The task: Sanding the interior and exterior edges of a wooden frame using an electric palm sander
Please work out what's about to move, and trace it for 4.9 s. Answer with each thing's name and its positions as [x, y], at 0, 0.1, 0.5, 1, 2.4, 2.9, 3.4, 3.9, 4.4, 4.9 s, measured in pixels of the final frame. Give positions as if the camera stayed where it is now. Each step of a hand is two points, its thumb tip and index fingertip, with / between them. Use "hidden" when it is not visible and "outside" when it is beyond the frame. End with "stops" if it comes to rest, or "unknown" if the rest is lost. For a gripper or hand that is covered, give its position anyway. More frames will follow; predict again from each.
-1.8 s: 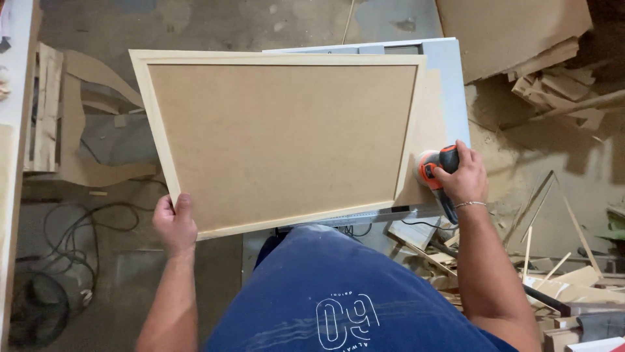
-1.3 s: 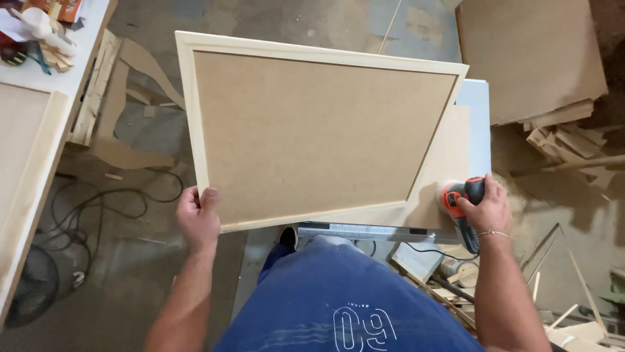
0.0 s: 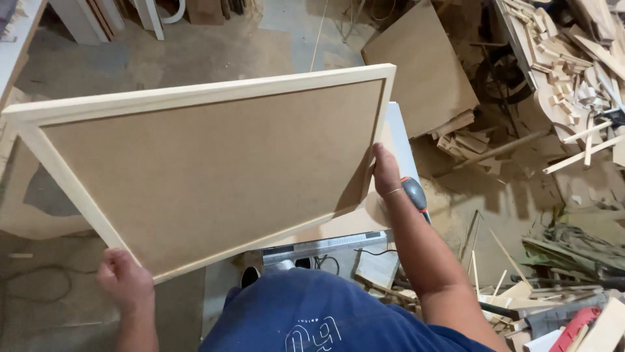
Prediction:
wooden frame with panel: [229, 171] [229, 177] [222, 184] [231, 196] [264, 187] [263, 188] [292, 175] [302, 172] [312, 171] [305, 172]
orange and black palm sander: [411, 198] [411, 198] [411, 198] [411, 198] [393, 182] [405, 187] [449, 201] [417, 216] [366, 216] [329, 216]
left hand: [118, 251]/[129, 257] [112, 249]/[126, 262] [106, 242]/[120, 252] [42, 221]/[101, 215] [184, 232]/[180, 235] [176, 233]/[173, 243] [220, 229]/[214, 239] [235, 221]/[229, 228] [242, 215]/[238, 186] [242, 216]/[237, 185]
right hand: [380, 144]/[366, 151] [387, 121]/[381, 133] [431, 59]/[412, 86] [444, 177]/[401, 180] [395, 200]/[407, 186] [399, 198]/[402, 176] [447, 217]/[462, 202] [419, 227]/[431, 212] [376, 227]/[383, 207] [349, 229]/[354, 199]

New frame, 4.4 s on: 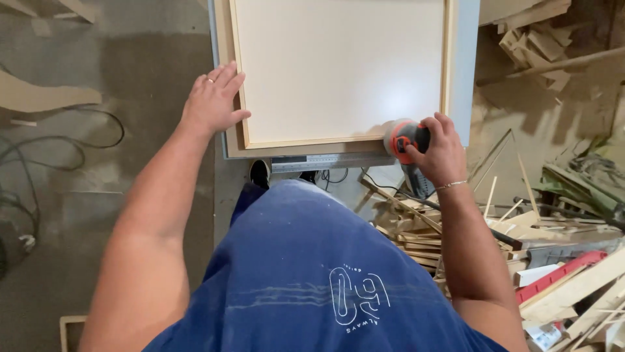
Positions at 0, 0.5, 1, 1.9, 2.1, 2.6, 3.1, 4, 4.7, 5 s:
wooden frame with panel: [342, 64] [333, 65] [326, 65] [321, 72] [323, 71] [323, 73] [323, 72] [323, 68] [325, 54] [329, 52]
orange and black palm sander: [407, 143] [367, 138] [301, 143] [265, 149] [309, 143] [379, 140] [322, 142] [382, 141] [354, 135] [419, 129]
left hand: [248, 114]/[242, 74] [248, 115]/[241, 73] [247, 114]/[240, 71] [245, 116]/[240, 74] [244, 114]/[239, 73] [243, 112]/[237, 71] [243, 111]/[237, 70] [253, 112]/[246, 82] [279, 116]/[268, 84] [280, 118]/[268, 86]
right hand: [409, 149]/[423, 126] [376, 147]/[390, 111] [312, 152]/[318, 113] [279, 160]/[275, 123] [323, 152]/[332, 114] [388, 141]/[415, 111] [324, 149]/[347, 114] [382, 142]/[414, 109] [337, 141]/[361, 108] [408, 133]/[439, 104]

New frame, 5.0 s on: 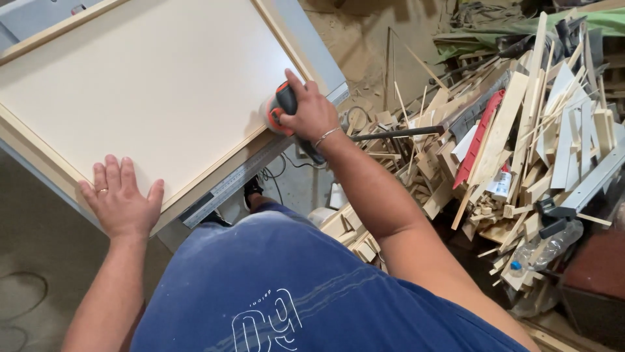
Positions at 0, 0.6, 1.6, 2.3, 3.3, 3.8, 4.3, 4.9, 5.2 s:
wooden frame with panel: [156, 88] [149, 94] [154, 99] [154, 106] [159, 84] [155, 85] [157, 85] stops
orange and black palm sander: [281, 110] [317, 75] [304, 59] [310, 96] [292, 111] [264, 129] [248, 141] [307, 99] [311, 85]
left hand: [160, 181]/[125, 159] [152, 172]/[98, 160] [156, 169]/[98, 162] [153, 171]/[95, 163] stops
right hand: [280, 114]/[287, 71] [320, 72]/[331, 28] [311, 60]/[307, 13] [312, 98]/[320, 55] [294, 113]/[299, 70] [262, 139]/[262, 91] [249, 157]/[243, 111] [305, 100]/[317, 58] [313, 82]/[324, 41]

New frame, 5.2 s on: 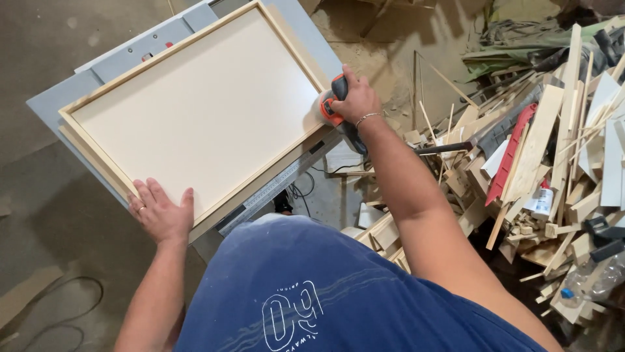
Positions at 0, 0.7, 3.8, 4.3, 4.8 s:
wooden frame with panel: [203, 110] [209, 111] [216, 117] [214, 112] [220, 122]
orange and black palm sander: [333, 107] [315, 68] hidden [301, 32] [283, 8]
left hand: [192, 193]/[150, 181] [194, 188]/[154, 178] [205, 186]/[164, 174] stops
right hand: [335, 104]/[344, 68] [313, 64]/[318, 25] unknown

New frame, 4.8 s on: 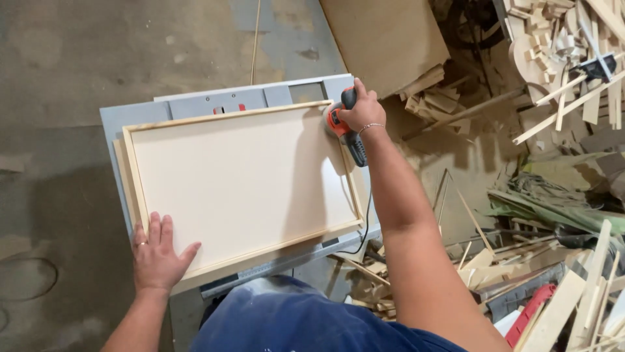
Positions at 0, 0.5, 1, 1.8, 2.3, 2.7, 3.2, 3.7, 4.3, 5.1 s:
wooden frame with panel: [244, 188] [244, 189] [244, 188] [243, 190] [239, 189] [237, 189] [228, 185] stops
orange and black palm sander: [342, 119] [329, 101] [291, 101] [334, 104] [343, 134] [352, 172] [360, 216] [352, 238] [281, 257] [297, 250]
left hand: [197, 245]/[165, 217] [198, 243]/[167, 217] [199, 242]/[167, 215] [197, 240]/[163, 214] [194, 241]/[159, 215] [191, 242]/[155, 216] [189, 244]/[154, 222] stops
right hand: [343, 113]/[357, 81] [330, 91]/[344, 61] [288, 95]/[294, 58] [338, 95]/[349, 65] [343, 129]/[355, 96] [353, 171]/[364, 136] [360, 220]/[377, 184] [352, 243]/[372, 209] [277, 264]/[293, 222] [292, 255]/[310, 217]

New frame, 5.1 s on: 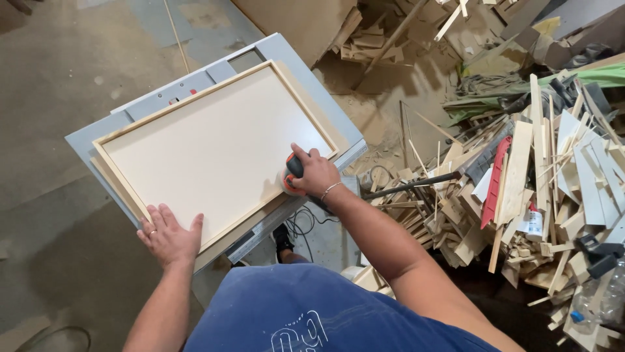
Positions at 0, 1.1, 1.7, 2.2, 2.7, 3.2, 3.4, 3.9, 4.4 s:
wooden frame with panel: [215, 154] [222, 151] [225, 151] stops
orange and black palm sander: [294, 176] [332, 129] [307, 95] [292, 68] [279, 55] [257, 60] [246, 64] [256, 59] [283, 56]
right hand: [292, 181]/[293, 146] [331, 129]/[334, 98] [307, 95]/[305, 63] [291, 63]/[289, 34] [276, 46]/[275, 16] [253, 54]/[249, 22] [244, 58]/[237, 26] [252, 53]/[247, 23] [283, 49]/[278, 19]

